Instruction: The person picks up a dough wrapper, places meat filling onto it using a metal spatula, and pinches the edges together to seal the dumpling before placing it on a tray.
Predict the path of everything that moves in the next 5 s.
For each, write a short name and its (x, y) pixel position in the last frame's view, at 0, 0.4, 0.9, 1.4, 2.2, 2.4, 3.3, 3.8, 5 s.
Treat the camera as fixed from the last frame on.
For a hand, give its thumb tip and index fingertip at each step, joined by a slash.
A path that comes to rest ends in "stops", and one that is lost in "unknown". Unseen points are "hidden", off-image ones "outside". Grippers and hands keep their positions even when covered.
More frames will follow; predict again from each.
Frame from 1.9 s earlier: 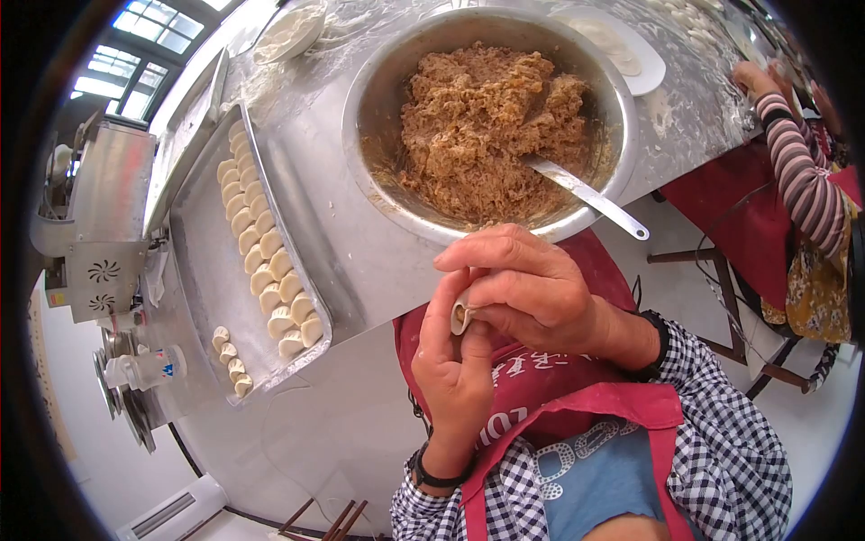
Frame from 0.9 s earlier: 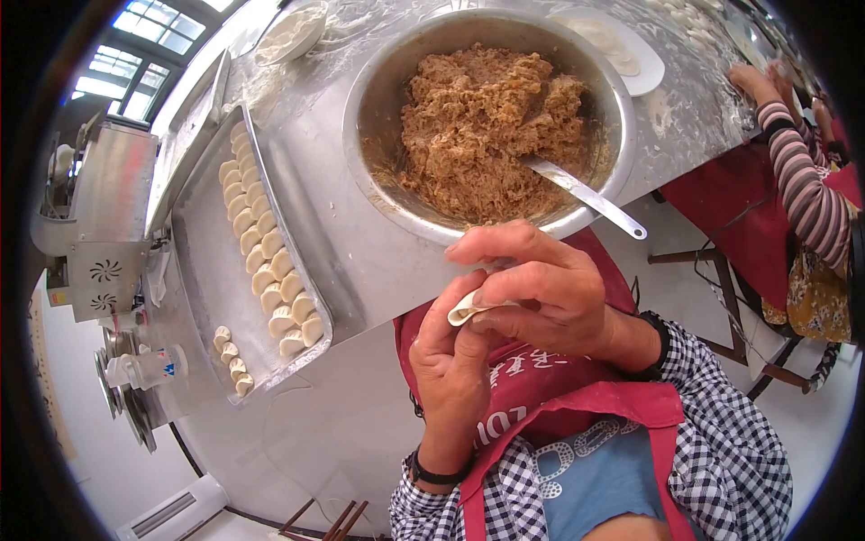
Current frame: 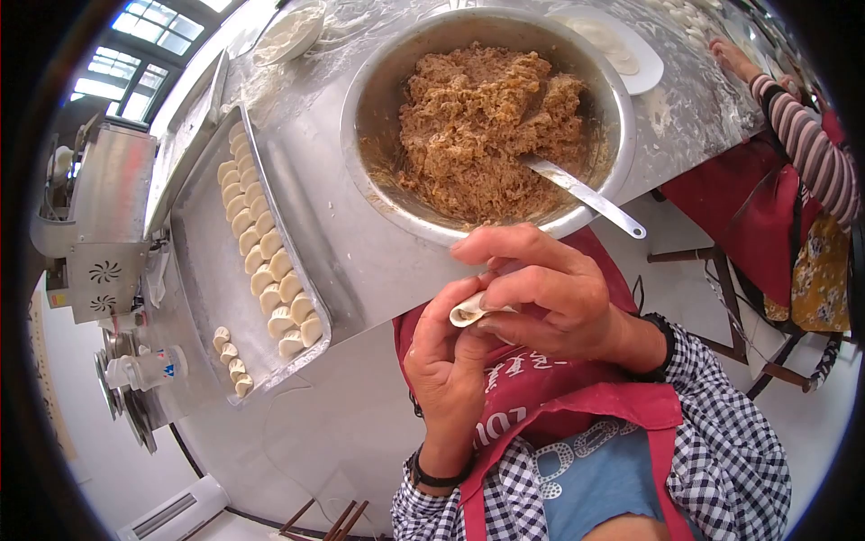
white pleated dumpling: (474, 311) (483, 314) (488, 310) (491, 313) (503, 317) (498, 314) (487, 299) (486, 282) (504, 307)
flat metal spatula: (584, 195) (584, 195) (582, 183) (629, 185) (595, 273) (584, 310) (587, 275) (606, 213) (604, 218)
left hand: (480, 317)/(465, 279) (468, 319)/(467, 276) (470, 311)/(471, 269) (491, 312)/(483, 272) (505, 313)/(492, 277) (496, 310)/(489, 279) (481, 300)/(483, 263) (475, 280)/(476, 240) (509, 314)/(499, 250)
right hand: (486, 312)/(497, 300) (627, 360)/(667, 322) (597, 215)/(600, 192) (643, 182)/(639, 173) (606, 275)/(605, 259) (594, 320)/(596, 304) (614, 325)/(623, 310) (610, 247)/(620, 212) (521, 313)/(533, 299)

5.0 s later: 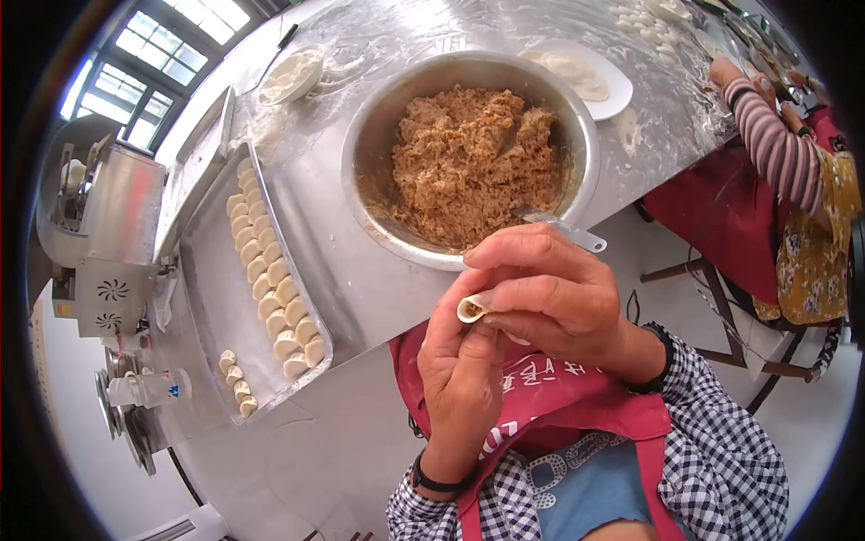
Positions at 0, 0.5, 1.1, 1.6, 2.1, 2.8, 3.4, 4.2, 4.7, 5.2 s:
white pleated dumpling: (478, 310) (497, 312) (486, 316) (487, 322) (503, 326) (502, 330) (503, 321) (508, 329) (526, 348) (529, 332)
left hand: (484, 317)/(474, 264) (493, 318)/(468, 267) (470, 327)/(484, 269) (460, 318)/(487, 273) (469, 318)/(493, 274) (448, 316)/(495, 279) (452, 324)/(497, 286) (452, 321)/(493, 283) (440, 320)/(490, 282) (443, 324)/(490, 294)
right hand: (492, 313)/(499, 298) (494, 306)/(494, 289) (489, 311)/(493, 301) (490, 324)/(490, 310) (495, 327)/(492, 314) (491, 328)/(494, 313) (493, 336)/(487, 305) (493, 345)/(493, 325) (497, 331)/(505, 328) (512, 337)/(517, 318)

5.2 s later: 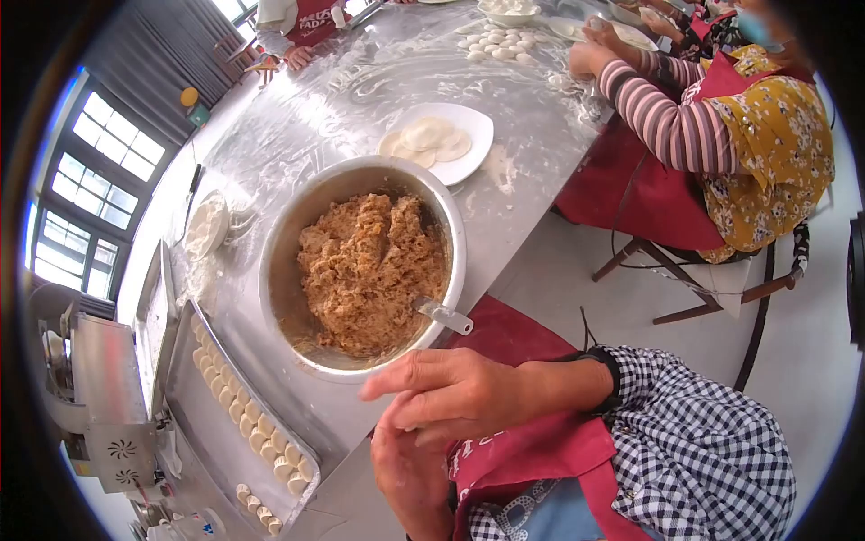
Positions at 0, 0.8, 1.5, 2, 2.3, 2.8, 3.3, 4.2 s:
white pleated dumpling: (435, 419) (427, 397) (408, 406) (392, 425) (396, 422) (398, 423) (394, 422) (395, 416)
left hand: (367, 433)/(401, 393) (369, 409)/(410, 370) (366, 424)/(399, 377) (361, 434)/(393, 388) (363, 431)/(399, 386) (364, 429)/(402, 385) (362, 433)/(395, 389) (374, 423)/(386, 385)
right hand: (415, 431)/(406, 420) (498, 173)/(501, 163) (428, 413)/(437, 391) (398, 426)/(393, 416) (407, 428)/(400, 417) (410, 430)/(400, 421) (407, 429)/(396, 420) (393, 420)/(390, 411)

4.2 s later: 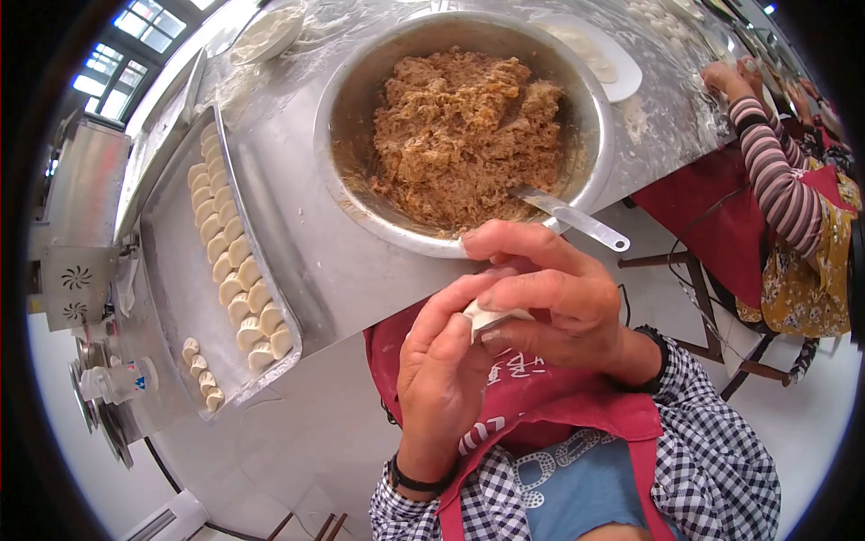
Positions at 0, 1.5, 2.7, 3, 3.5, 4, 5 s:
white pleated dumpling: (489, 318) (476, 326) (460, 335) (460, 330) (462, 332) (475, 329) (482, 339)
left hand: (454, 318)/(481, 270) (433, 316)/(461, 278) (408, 307)/(447, 269) (407, 310)/(459, 269) (409, 306)/(465, 265) (406, 304)/(475, 268) (435, 306)/(500, 277)
right hand: (485, 322)/(495, 309) (479, 334)/(485, 312) (459, 338)/(445, 300) (460, 328)/(458, 290) (466, 329)/(463, 309) (478, 344)/(478, 320) (492, 336)/(495, 324)

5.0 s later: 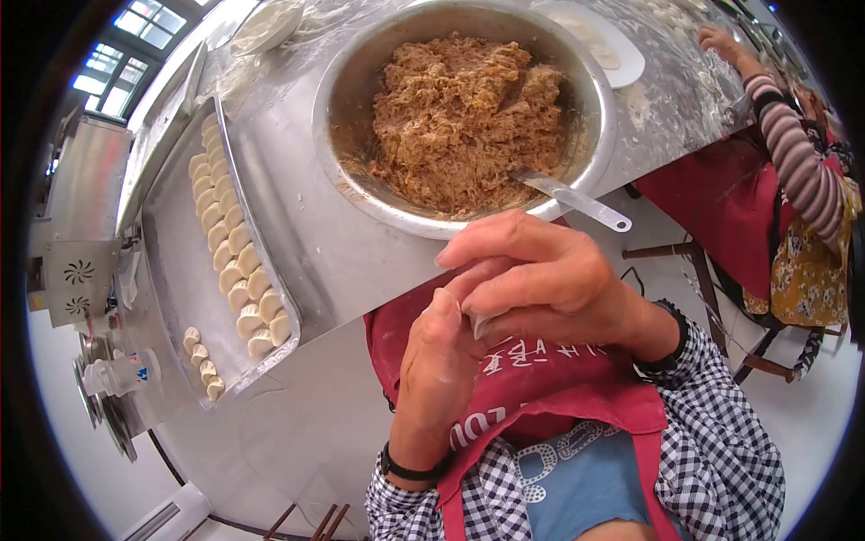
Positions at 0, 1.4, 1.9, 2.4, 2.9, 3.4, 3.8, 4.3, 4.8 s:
left hand: (431, 286)/(499, 259) (440, 294)/(504, 269) (445, 294)/(503, 270) (450, 301)/(506, 272) (435, 303)/(505, 265) (425, 296)/(503, 266) (450, 299)/(483, 260) (438, 307)/(467, 260) (419, 306)/(455, 259)
right hand: (490, 319)/(493, 305) (499, 325)/(488, 308) (496, 324)/(492, 311) (496, 332)/(492, 314) (497, 327)/(493, 307) (496, 337)/(497, 311) (487, 321)/(491, 291) (482, 319)/(486, 291) (461, 319)/(459, 280)

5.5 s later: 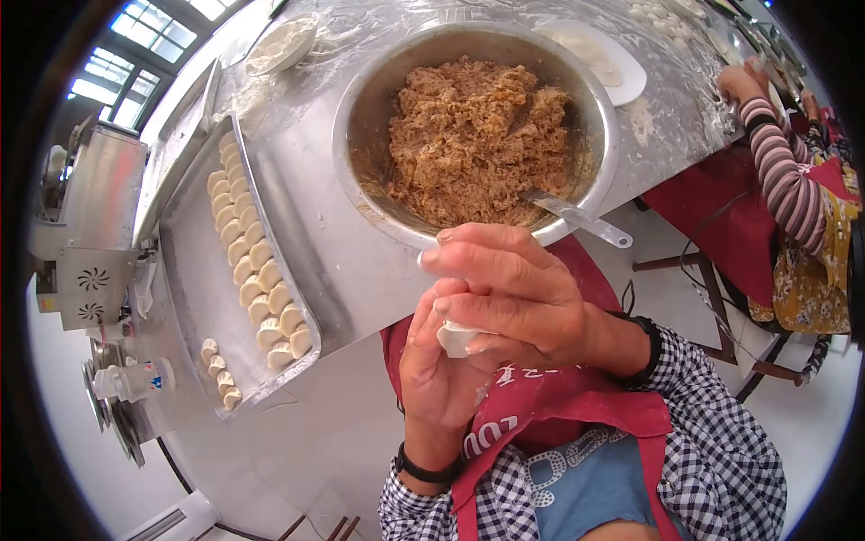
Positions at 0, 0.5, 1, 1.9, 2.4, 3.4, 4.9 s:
white pleated dumpling: (461, 337) (468, 335) (468, 330) (490, 329) (497, 320) (488, 340) (419, 365)
left hand: (420, 308)/(456, 262) (426, 312)/(458, 272) (434, 313)/(459, 279) (429, 307)/(499, 282) (443, 292)/(507, 273) (439, 305)/(499, 282) (386, 350)/(409, 299)
right hand: (461, 339)/(461, 298) (467, 346)/(468, 308) (475, 338)/(472, 317) (492, 350)/(496, 334) (501, 350)/(509, 338) (496, 355)/(500, 336) (421, 362)/(400, 330)

